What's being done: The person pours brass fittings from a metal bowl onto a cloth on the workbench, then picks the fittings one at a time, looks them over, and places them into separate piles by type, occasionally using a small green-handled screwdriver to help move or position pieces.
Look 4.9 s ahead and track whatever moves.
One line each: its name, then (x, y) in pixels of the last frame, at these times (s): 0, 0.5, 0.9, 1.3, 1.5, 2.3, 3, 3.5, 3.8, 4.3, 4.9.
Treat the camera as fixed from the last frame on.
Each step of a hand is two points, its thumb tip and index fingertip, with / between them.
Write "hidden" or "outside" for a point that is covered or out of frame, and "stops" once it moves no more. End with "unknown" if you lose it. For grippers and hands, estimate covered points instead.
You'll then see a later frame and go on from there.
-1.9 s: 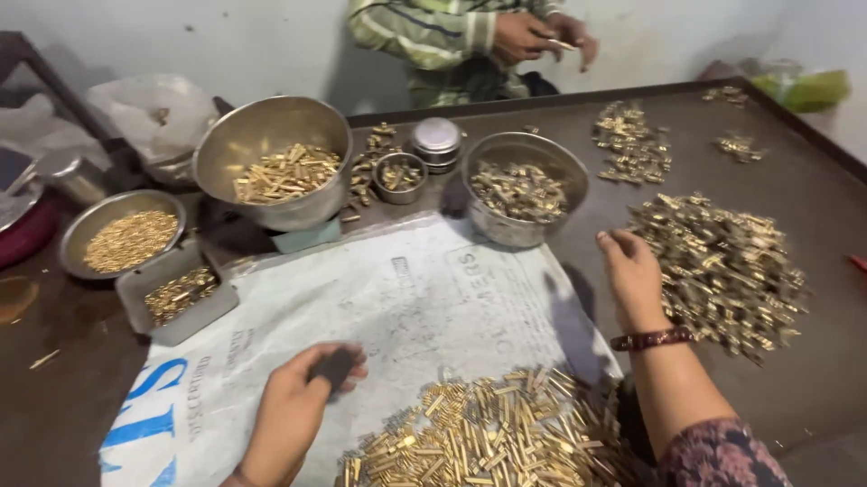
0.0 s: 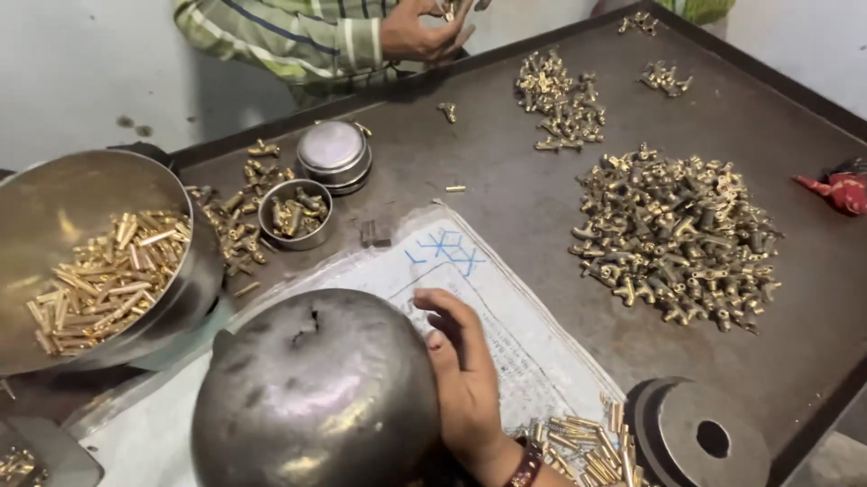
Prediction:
steel bowl: (317, 395) (413, 340) (439, 258) (441, 244) (469, 233) stops
heap of dark brass fittings: (387, 429) (387, 429) (387, 429) (387, 429) (387, 429) (387, 429) (406, 425) (407, 413) (373, 422) stops
left hand: outside/(261, 400) (271, 248)/(326, 238) (346, 228)/(364, 231) (355, 294)/(358, 276) outside outside outside unknown
right hand: (433, 344)/(416, 302) (526, 271)/(481, 277) (524, 266)/(498, 271) (557, 381)/(542, 363) outside outside outside outside/(294, 443) outside outside outside

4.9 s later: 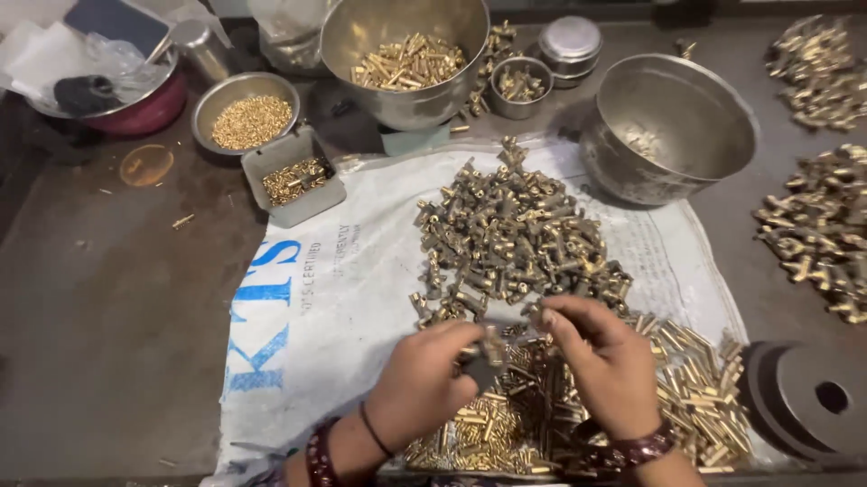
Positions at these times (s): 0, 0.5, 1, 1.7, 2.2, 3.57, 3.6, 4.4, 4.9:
brass T-shaped fitting: (490, 352) (423, 282) (478, 375) (455, 350) (492, 376) (420, 341) (421, 339) (421, 335) hidden
left hand: (466, 378)/(488, 335) (423, 316)/(451, 281) (468, 404)/(499, 371) (462, 374)/(480, 352) (482, 402)/(501, 380) (416, 300)/(435, 337) (417, 302)/(436, 338) (421, 312)/(432, 330) (403, 336)/(422, 310)
right hand: (537, 329)/(533, 314) (509, 338)/(507, 328) (495, 373)/(505, 362) (687, 320)/(684, 318) (529, 371)/(524, 357) (498, 329)/(503, 320) (491, 331)/(494, 322) (461, 370)/(467, 355) (447, 341)/(447, 316)

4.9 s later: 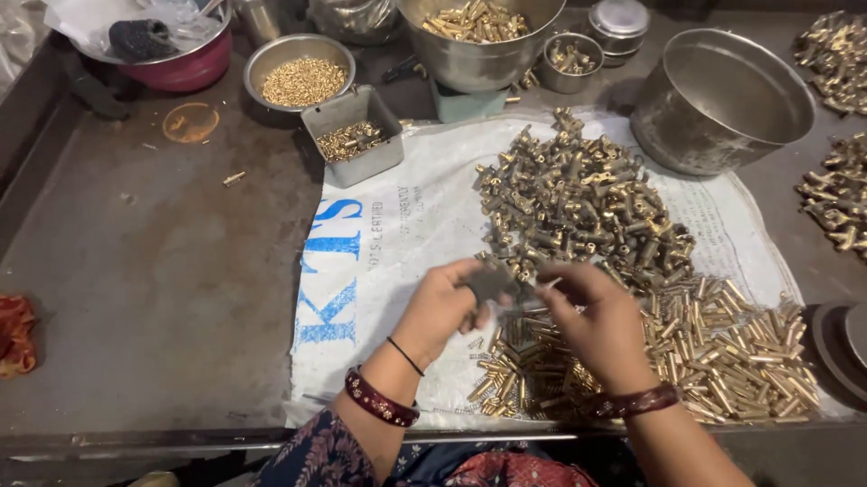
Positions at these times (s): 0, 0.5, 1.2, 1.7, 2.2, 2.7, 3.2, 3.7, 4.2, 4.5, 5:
brass T-shaped fitting: (526, 287) (467, 271) (501, 293) (525, 318) (523, 329) (486, 325) (489, 321) (490, 327) (497, 344) hidden hidden
left hand: (487, 297)/(505, 272) (477, 291)/(482, 267) (508, 317)/(520, 291) (514, 344)/(535, 324) (524, 354)/(539, 341) (503, 301)/(518, 321) (497, 285)/(511, 317) (491, 299)/(508, 313) (512, 305)/(522, 335) (511, 314)/(520, 334) (525, 338)/(534, 310)
right hand: (536, 300)/(534, 276) (494, 346)/(492, 331) (556, 303)/(552, 293) (565, 307)/(557, 283) (550, 322)/(550, 311) (603, 286)/(600, 269) (579, 290)/(588, 278) (515, 322)/(521, 308) (526, 341)/(529, 330) (550, 337)/(562, 327) (580, 318)/(588, 292)

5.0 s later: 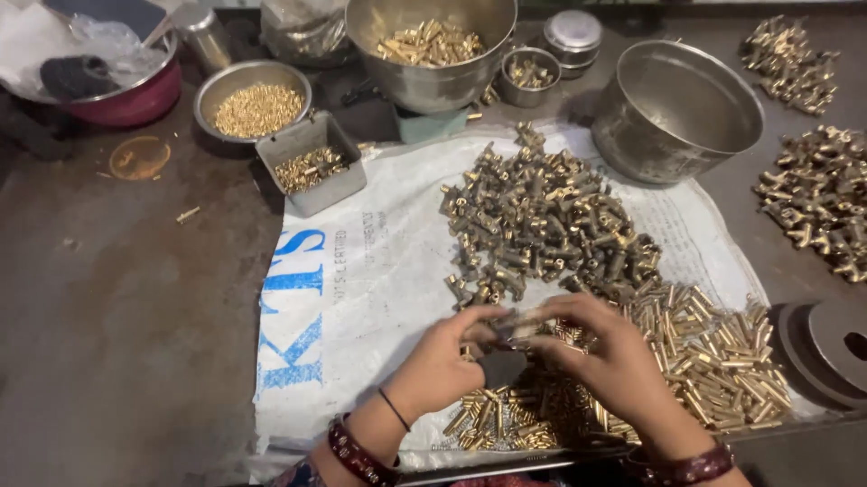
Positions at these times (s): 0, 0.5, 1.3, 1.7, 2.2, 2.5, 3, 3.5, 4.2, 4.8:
brass T-shaped fitting: (515, 331) (482, 341) (488, 347) (467, 313) (495, 354) (501, 356) (469, 354) (467, 349) (470, 354) (423, 327)
left hand: (499, 361)/(507, 331) (480, 363)/(492, 330) (492, 365)/(505, 333) (481, 330)/(495, 313) (512, 373)/(519, 353) (511, 379)/(519, 364) (481, 327)/(500, 333) (472, 310)/(489, 338) (470, 326)/(488, 340) (406, 305)/(426, 308)
right hand: (553, 336)/(560, 308) (540, 312)/(544, 301) (520, 357)/(512, 338) (550, 358)/(553, 339) (541, 338)/(530, 325) (529, 342)/(523, 329) (557, 316)/(553, 300) (549, 307)/(559, 303) (490, 351)/(489, 335) (593, 300)/(596, 289)

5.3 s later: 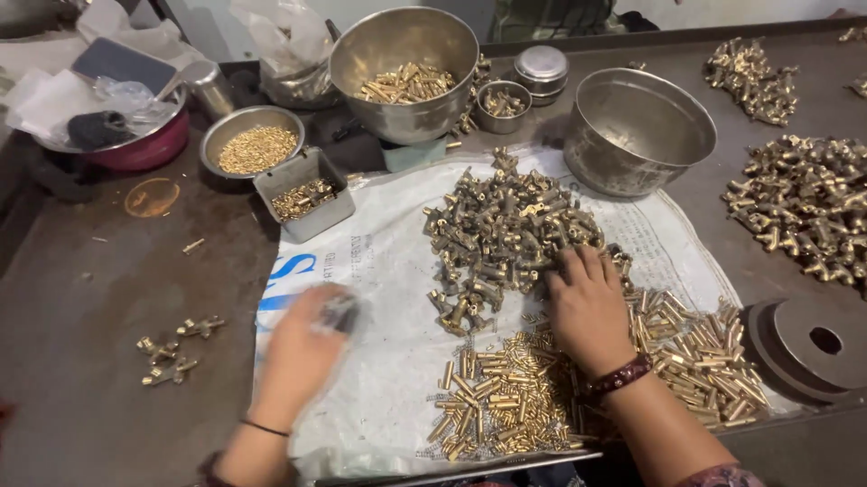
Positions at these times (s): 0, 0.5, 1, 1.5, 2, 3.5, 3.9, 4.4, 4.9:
brass T-shaped fitting: hidden (487, 339) (453, 337) (469, 369) (472, 370) (480, 368) (487, 378) (468, 403) (451, 378)
left hand: (327, 331)/(328, 298) (483, 370)/(495, 335) (450, 365)/(467, 338) (478, 393)/(490, 366) (465, 391)/(479, 360) (480, 384)/(492, 363) (478, 404)/(493, 385) (484, 384)/(489, 397) (455, 349)/(471, 377)
right hand: (553, 296)/(555, 277) (527, 324)/(523, 309) (503, 333)/(501, 325) (493, 373)/(493, 362) (488, 376)/(482, 354) (524, 360)/(524, 344) (507, 363)/(501, 357) (488, 382)/(485, 366) (514, 351)/(512, 342)

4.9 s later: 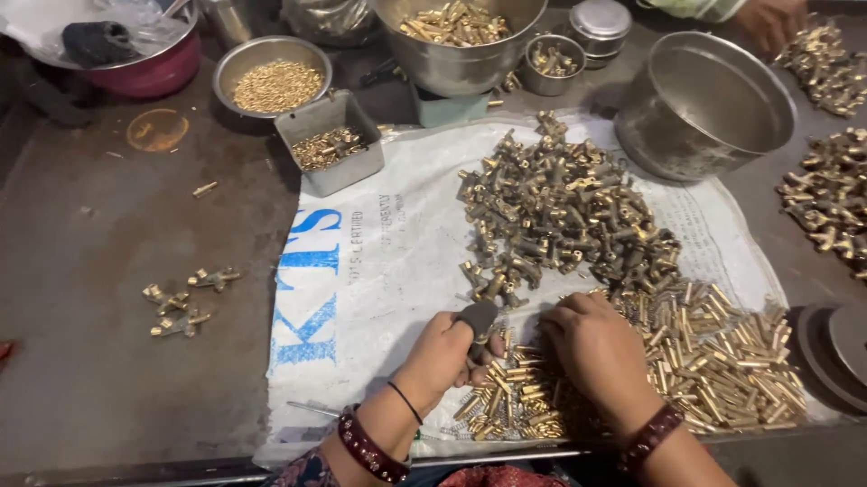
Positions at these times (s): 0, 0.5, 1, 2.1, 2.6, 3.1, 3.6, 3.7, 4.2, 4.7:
brass T-shaped fitting: hidden hidden hidden hidden (441, 278) (400, 307) (510, 336) (527, 348) (539, 356) (550, 354)
left hand: (486, 321)/(501, 351) (475, 318)/(491, 339) (488, 309)/(500, 339) (449, 289)/(475, 258) (451, 299)/(466, 273) (424, 328)/(438, 304) (516, 359)/(529, 340) (540, 370)/(550, 354) (555, 377)/(569, 361) (559, 367)/(564, 361)
right hand: (547, 328)/(545, 317) (505, 350)/(508, 335) (500, 356)/(507, 344) (493, 413)/(488, 400) (556, 328)/(548, 310) (496, 315)/(483, 296) (535, 329)/(532, 314) (562, 344)/(557, 330) (704, 295)/(717, 289) (704, 290)/(709, 283)

